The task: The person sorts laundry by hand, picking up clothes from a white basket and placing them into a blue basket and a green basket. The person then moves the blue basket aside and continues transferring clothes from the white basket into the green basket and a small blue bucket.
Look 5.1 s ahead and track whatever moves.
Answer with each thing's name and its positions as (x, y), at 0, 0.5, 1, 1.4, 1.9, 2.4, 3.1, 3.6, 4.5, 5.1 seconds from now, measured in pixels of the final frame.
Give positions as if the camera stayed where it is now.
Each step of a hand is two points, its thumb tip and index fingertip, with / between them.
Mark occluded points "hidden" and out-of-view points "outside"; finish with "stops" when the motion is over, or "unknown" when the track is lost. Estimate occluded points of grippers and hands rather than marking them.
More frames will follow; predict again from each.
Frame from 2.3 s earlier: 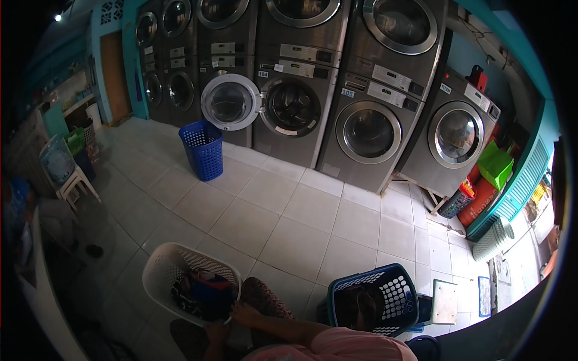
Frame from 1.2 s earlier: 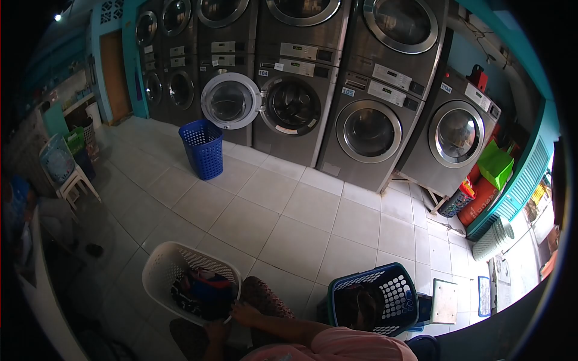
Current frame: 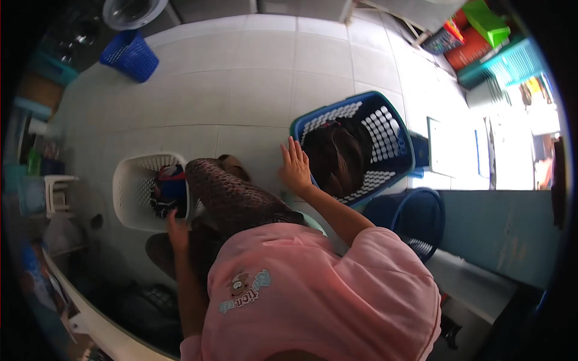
large blue laundry basket with green rim: (352, 149) (352, 149) (349, 149) (350, 151) (353, 150) (357, 150) (335, 151) stops
round blue mesh basket: (406, 222) (406, 222) (406, 222) (406, 222) (406, 222) (406, 222) (406, 222) (412, 225) (385, 239) (385, 239)
brown garment: (338, 161) (338, 161) (338, 161) (338, 161) (338, 161) (338, 161) (338, 161) (338, 161) (339, 167) (341, 177)
left hand: (184, 221)/(175, 210) (123, 220)/(119, 217) (162, 263)/(161, 258) (176, 195)/(176, 189) (209, 181)/(207, 175) (217, 187)/(215, 181) (221, 184)/(220, 177) (218, 185)/(217, 178) (302, 174)/(301, 166) (302, 169)/(301, 162)
right hand: (282, 167)/(283, 147) (387, 176)/(391, 169) (304, 186)/(310, 166) (308, 185)/(313, 170) (307, 187)/(315, 169) (307, 180)/(305, 156) (350, 209)/(349, 198) (380, 233)/(389, 235) (336, 185)/(345, 164) (308, 164)/(310, 156)

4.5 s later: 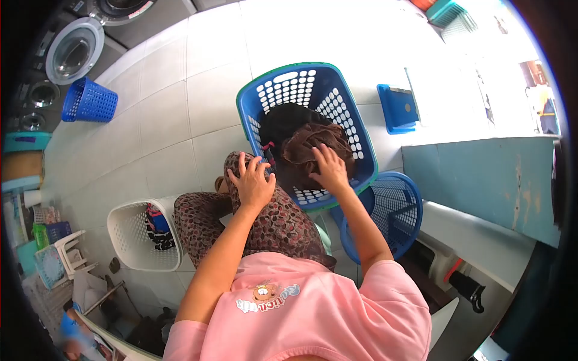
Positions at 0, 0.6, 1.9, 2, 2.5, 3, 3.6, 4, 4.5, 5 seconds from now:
brown garment: (315, 152) (326, 157) (362, 217) (362, 217) (362, 217) (362, 217) (362, 217) (362, 217) (362, 217) hidden
large black garment: (284, 124) (284, 124) (284, 124) (284, 124) (300, 140) (300, 139) (318, 123) (419, 166) (440, 257) (366, 217)
right hand: (314, 174)/(317, 149) (284, 155)/(284, 146) (380, 166)/(384, 159) (351, 151)/(356, 146) (323, 150)/(330, 163) (313, 155)/(317, 152) (340, 139)/(333, 135) (463, 228)/(460, 195) (461, 292)/(464, 270) (392, 222)/(397, 223)

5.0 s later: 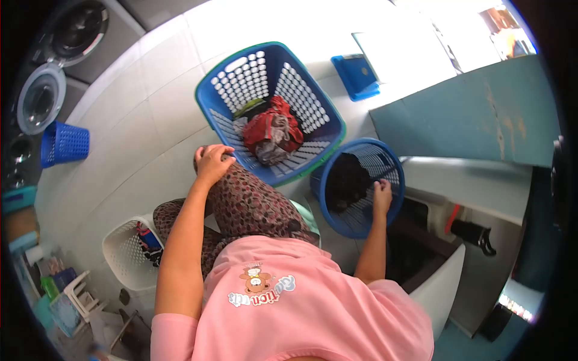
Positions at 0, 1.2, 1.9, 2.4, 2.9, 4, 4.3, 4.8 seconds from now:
bunch of red, green and grey clothes: (271, 129) (272, 122) (270, 122) (381, 164) (339, 196) stops
black and grey striped garment: hidden hidden (222, 103) (222, 103) (328, 145) (370, 161) (372, 133) (427, 194)
left hand: (232, 159)/(230, 152) (220, 141)/(219, 132) (219, 139)/(218, 138) (220, 152)/(219, 151) (221, 150)/(220, 149) (283, 132)/(292, 132) (249, 95)/(261, 88) (241, 100)/(244, 91)
right hand: (374, 182)/(380, 181) (254, 141)/(248, 124) (293, 125)/(286, 109) (423, 167)/(421, 139) (342, 152)/(351, 127) (404, 137)/(430, 107) (487, 143)/(499, 114) (478, 200)/(478, 182)

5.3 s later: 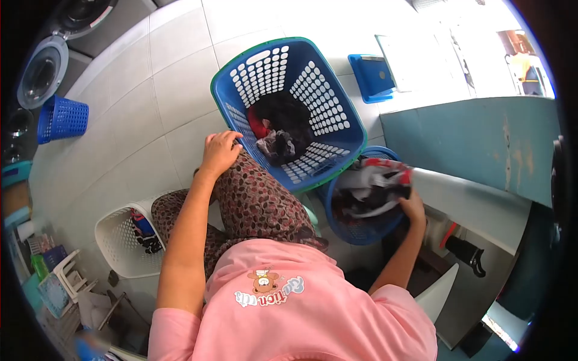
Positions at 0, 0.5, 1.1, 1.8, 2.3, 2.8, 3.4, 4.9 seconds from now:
bunch of red and black clothes: (277, 119) (277, 119) (274, 118) (278, 121) (272, 117) (264, 113) (460, 138) (391, 202)
pale pink satin garment: (275, 144) (268, 140) (272, 146) (268, 138) (269, 138) (270, 137) (437, 213) (299, 192)
left hand: (239, 144)/(238, 137) (230, 128)/(231, 126) (227, 125)/(229, 120) (226, 128)/(229, 121) (229, 131)/(230, 123) (221, 125)/(223, 119) (235, 147)/(235, 144) (294, 197)/(300, 177)
right hand: (405, 195)/(412, 184) (277, 141)/(275, 131) (279, 144)/(282, 135) (262, 128)/(272, 111) (266, 131)/(274, 123) (275, 112)/(274, 105) (451, 191)/(453, 184) (339, 215)/(332, 195)

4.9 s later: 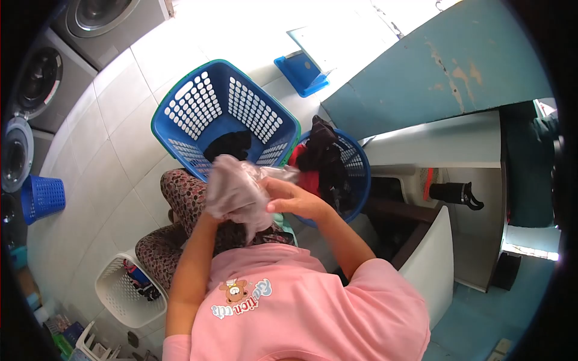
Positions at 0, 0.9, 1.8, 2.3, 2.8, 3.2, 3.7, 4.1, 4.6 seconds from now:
bunch of red and black clothes: (321, 167) (328, 173) hidden hidden hidden (305, 183) stops
pale pink satin garment: (242, 193) (189, 191) (143, 233) (143, 232) (139, 231) (152, 240) (116, 285) (140, 273) (140, 273)
small black garment: (228, 146) (228, 146) (228, 146) (221, 151) (211, 156) (261, 102) (343, 149) (321, 158) (321, 158)
left hand: (239, 199)/(239, 179) (194, 188)/(183, 177) (138, 234)/(136, 232) (135, 236)/(135, 235) (134, 229)/(125, 226) (145, 246)/(139, 241) (103, 312)/(100, 311) (131, 279)/(126, 287) (152, 242)/(134, 242)
right hand: (271, 197)/(262, 182) (370, 155)/(360, 153) (217, 168)/(221, 166) (222, 176)/(231, 172) (196, 151)/(202, 153) (276, 101)/(272, 89) (361, 137)/(355, 132) (273, 185)/(277, 175) (247, 178)/(269, 166)

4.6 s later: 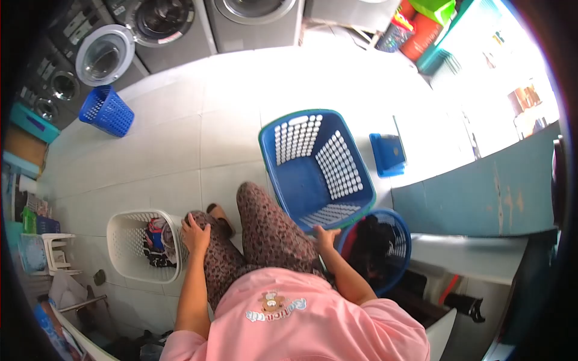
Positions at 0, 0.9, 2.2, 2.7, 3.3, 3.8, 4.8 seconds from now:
large blue laundry basket with green rim: (317, 171) (306, 151) (305, 152) (304, 153) (303, 155) (293, 154) (299, 154)
left hand: (206, 225)/(189, 214) (195, 227)/(181, 221) (200, 220)/(185, 212) (195, 224)/(181, 217) (191, 225)/(178, 219) (206, 199)/(193, 186) (240, 154)/(232, 150)
right hand: (317, 222)/(337, 222) (345, 194)/(353, 196) (357, 168)/(364, 169) (358, 160)/(363, 164) (361, 144)/(363, 146) (355, 135)/(360, 139) (360, 123)/(363, 126)

